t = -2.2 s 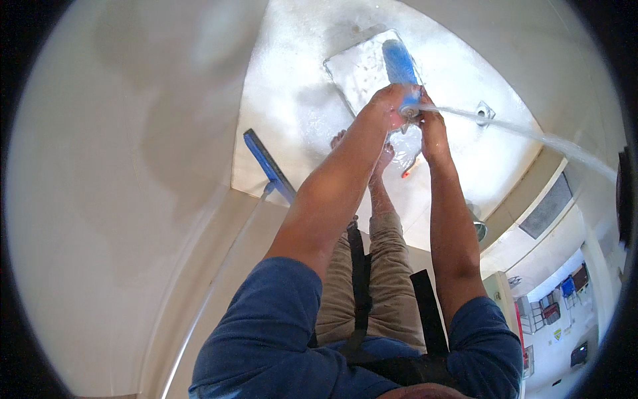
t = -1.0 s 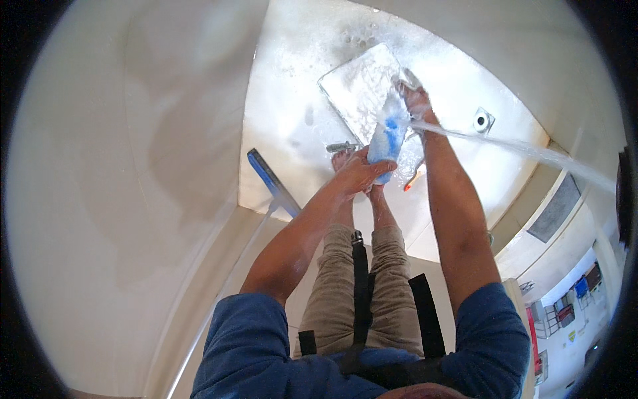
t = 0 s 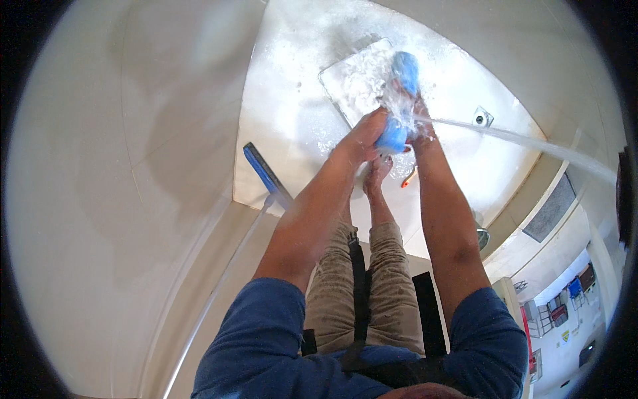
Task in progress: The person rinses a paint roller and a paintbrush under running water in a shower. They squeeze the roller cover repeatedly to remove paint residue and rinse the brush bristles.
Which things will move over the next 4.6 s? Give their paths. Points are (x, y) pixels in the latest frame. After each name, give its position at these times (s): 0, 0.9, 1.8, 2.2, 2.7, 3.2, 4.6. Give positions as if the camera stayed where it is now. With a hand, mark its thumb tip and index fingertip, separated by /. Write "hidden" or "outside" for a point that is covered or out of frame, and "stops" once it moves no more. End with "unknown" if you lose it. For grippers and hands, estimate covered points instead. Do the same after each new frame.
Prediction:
blue paint roller: (399, 103) (374, 107) (381, 131) (378, 115) (388, 116) (403, 104) (407, 86)
left hand: (389, 110)/(398, 116) (379, 119)/(381, 121) (366, 163)/(357, 139) (354, 138)/(354, 117) (382, 133)/(371, 104) (408, 97)/(406, 101) (417, 92)/(415, 93)
right hand: (408, 89)/(394, 81) (396, 123)/(380, 93) (405, 122)/(394, 113) (404, 110)/(399, 98) (419, 103)/(412, 84) (412, 114)/(408, 75) (429, 134)/(432, 117)

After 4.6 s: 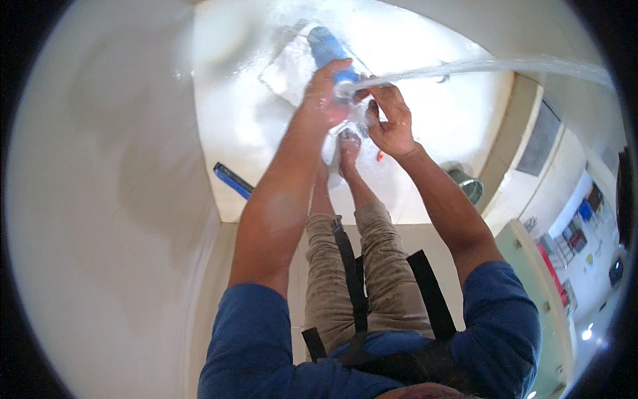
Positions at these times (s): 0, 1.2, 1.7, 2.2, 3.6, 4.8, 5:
blue paint roller: (334, 62) (333, 97) (333, 104) (327, 112) (339, 100) (322, 85) (316, 83)
left hand: (346, 64)/(347, 65) (324, 146)/(319, 134) (319, 149)/(315, 128) (304, 163)/(302, 122) (323, 101)/(323, 103) (309, 82)/(317, 83) (301, 89)/(304, 88)
right hand: (372, 102)/(368, 83) (327, 115)/(317, 109) (339, 99)/(328, 88) (352, 99)/(339, 87) (337, 84)/(329, 90) (334, 107)/(336, 107) (339, 96)/(333, 117)

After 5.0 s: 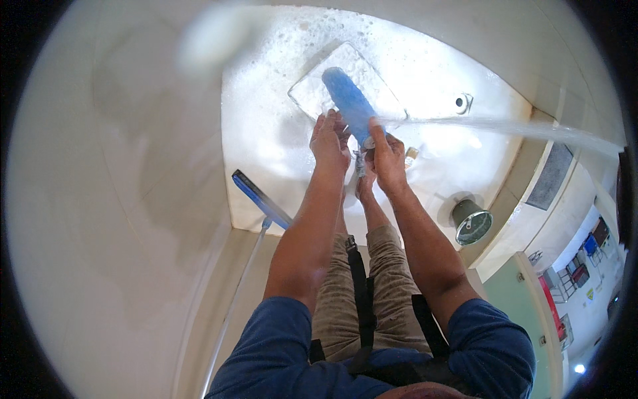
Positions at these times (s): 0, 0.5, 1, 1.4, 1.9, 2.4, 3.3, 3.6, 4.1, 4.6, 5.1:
blue paint roller: (352, 106) (359, 115) (365, 112) (359, 108) (356, 103) (346, 114) (361, 144) (361, 142) (359, 160) (355, 157) (359, 130)
left hand: (337, 110)/(339, 109) (356, 99)/(357, 110) (351, 104)/(363, 111) (369, 102)/(356, 118) (365, 107)/(364, 116) (360, 117)/(366, 120) (353, 183)/(343, 177) (350, 178)/(346, 179) (337, 185)/(332, 167) (324, 183)/(324, 160) (339, 173)/(337, 155)
right hand: (374, 123)/(364, 141) (381, 127)/(370, 137) (379, 122)/(365, 135) (380, 118)/(371, 125) (378, 121)/(366, 130) (367, 131)/(369, 126) (371, 161)/(359, 154) (364, 136)/(351, 125) (385, 160)/(371, 150) (396, 159)/(376, 148) (388, 87)/(371, 96)

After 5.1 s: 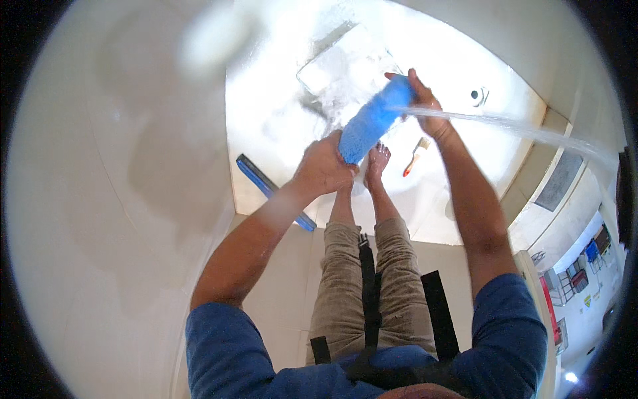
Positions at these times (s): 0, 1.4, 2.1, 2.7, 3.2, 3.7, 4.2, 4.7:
blue paint roller: (373, 120) (381, 143) (358, 129) (387, 121) (387, 110) (373, 115) (387, 82) (373, 82)
left hand: (349, 164)/(347, 145) (399, 180)/(394, 178) (377, 165)/(374, 164) (402, 154)/(404, 156) (402, 155)/(383, 150) (375, 72)/(356, 68) (407, 71)/(398, 67) (380, 57)/(362, 53)
right hand: (405, 75)/(386, 83) (364, 106)/(365, 87) (340, 117)/(345, 117) (387, 84)/(373, 72) (369, 106)/(402, 86) (373, 142)/(377, 120) (383, 104)/(389, 84) (370, 89)/(385, 73)

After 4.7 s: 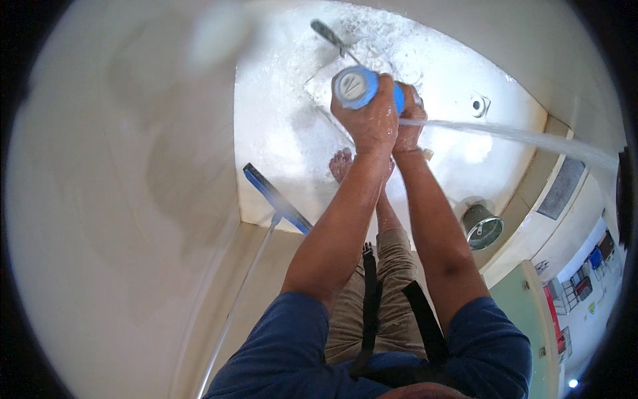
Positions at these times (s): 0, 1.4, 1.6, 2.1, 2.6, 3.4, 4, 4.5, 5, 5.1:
blue paint roller: (373, 95) (375, 104) (380, 103) (383, 89) (377, 101) (377, 102) (371, 111) (379, 127) (375, 140) (378, 149)
left hand: (378, 71)/(362, 67) (356, 54)/(350, 53) (386, 80)/(366, 78) (375, 93)/(378, 95) (372, 95)/(381, 105) (363, 96)/(374, 96) (359, 98)/(380, 102) (363, 116)/(383, 120) (347, 118)/(373, 114) (347, 116)/(373, 113)
right hand: (371, 102)/(385, 86) (408, 124)/(391, 113) (403, 114)/(385, 118) (390, 97)/(386, 95) (395, 110)/(384, 116) (400, 119)/(382, 133) (402, 130)/(381, 139) (395, 152)/(393, 149) (396, 174)/(393, 163) (400, 182)/(395, 172)

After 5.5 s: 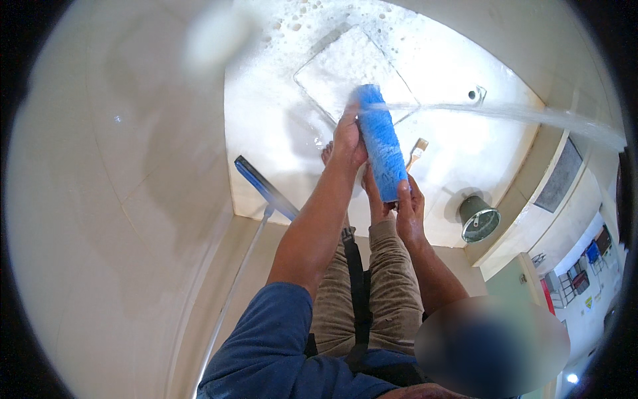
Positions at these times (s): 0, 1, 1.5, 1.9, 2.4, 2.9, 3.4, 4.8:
blue paint roller: (382, 143) (378, 117) (379, 111) (375, 129) (373, 116) (382, 114) (377, 119) (372, 127)
left hand: (352, 100)/(374, 102) (344, 83)/(368, 85) (350, 79)/(370, 79) (347, 80)/(357, 83) (354, 76)/(369, 82) (353, 75)/(380, 82) (364, 82)/(379, 93) (373, 151)/(365, 142)
right hand: (404, 178)/(391, 172) (414, 140)/(390, 140) (414, 136)/(391, 143) (419, 142)/(392, 140) (400, 133)/(374, 140) (403, 138)/(379, 135) (406, 133)/(376, 151) (383, 108)/(367, 98)

